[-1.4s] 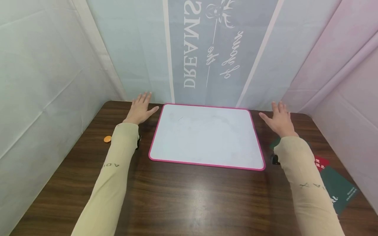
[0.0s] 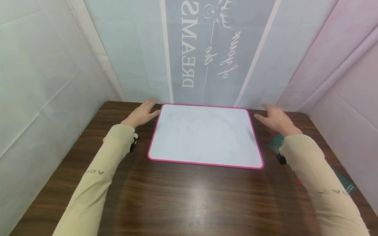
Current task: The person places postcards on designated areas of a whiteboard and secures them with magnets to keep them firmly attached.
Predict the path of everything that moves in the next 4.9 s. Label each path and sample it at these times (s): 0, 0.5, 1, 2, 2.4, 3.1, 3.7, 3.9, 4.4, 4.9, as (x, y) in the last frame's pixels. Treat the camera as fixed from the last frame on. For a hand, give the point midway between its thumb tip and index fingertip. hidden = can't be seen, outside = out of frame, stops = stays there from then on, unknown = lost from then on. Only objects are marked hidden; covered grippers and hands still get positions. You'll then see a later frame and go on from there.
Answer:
left hand: (160, 106) (162, 111) (163, 116) (164, 126) stops
right hand: (263, 109) (258, 115) (255, 121) (252, 134) (251, 136) unknown

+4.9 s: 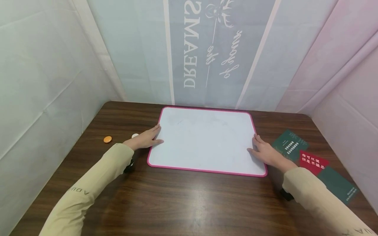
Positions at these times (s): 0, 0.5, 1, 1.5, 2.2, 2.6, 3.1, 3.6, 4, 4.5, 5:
pink-framed whiteboard: (207, 140) (207, 143) (207, 146) (207, 148) (208, 152) (208, 155) stops
left hand: (163, 134) (163, 137) (162, 139) (161, 142) (160, 146) (161, 149) (161, 151) unknown
right hand: (254, 144) (255, 148) (256, 150) (258, 153) (259, 158) (260, 161) (260, 162) (265, 160) (273, 156) (287, 152) (306, 152)

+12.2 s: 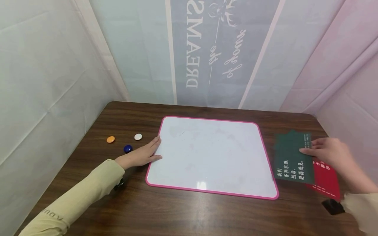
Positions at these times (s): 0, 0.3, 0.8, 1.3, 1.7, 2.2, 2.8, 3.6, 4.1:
plain green postcard with four lines of white text: (294, 158) (284, 153) (268, 149) (252, 146) (243, 143) (232, 139) (218, 139) (202, 138) (195, 138)
right hand: (315, 149) (302, 144) (287, 141) (268, 140) (259, 137) (247, 133) (231, 134) (215, 132) (207, 133)

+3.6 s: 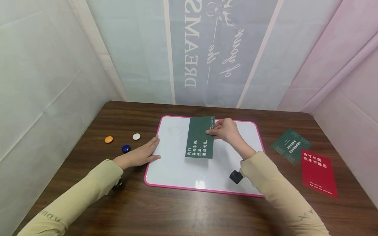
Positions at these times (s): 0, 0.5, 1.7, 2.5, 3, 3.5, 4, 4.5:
plain green postcard with four lines of white text: (200, 137) (193, 138) (179, 143) (174, 143) stops
right hand: (213, 131) (205, 132) (191, 139) (186, 139) (185, 140) (185, 141) stops

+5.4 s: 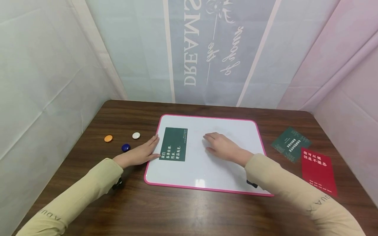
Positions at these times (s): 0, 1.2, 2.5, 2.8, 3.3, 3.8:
right hand: (208, 144) (241, 142) (260, 147) (260, 147) unknown

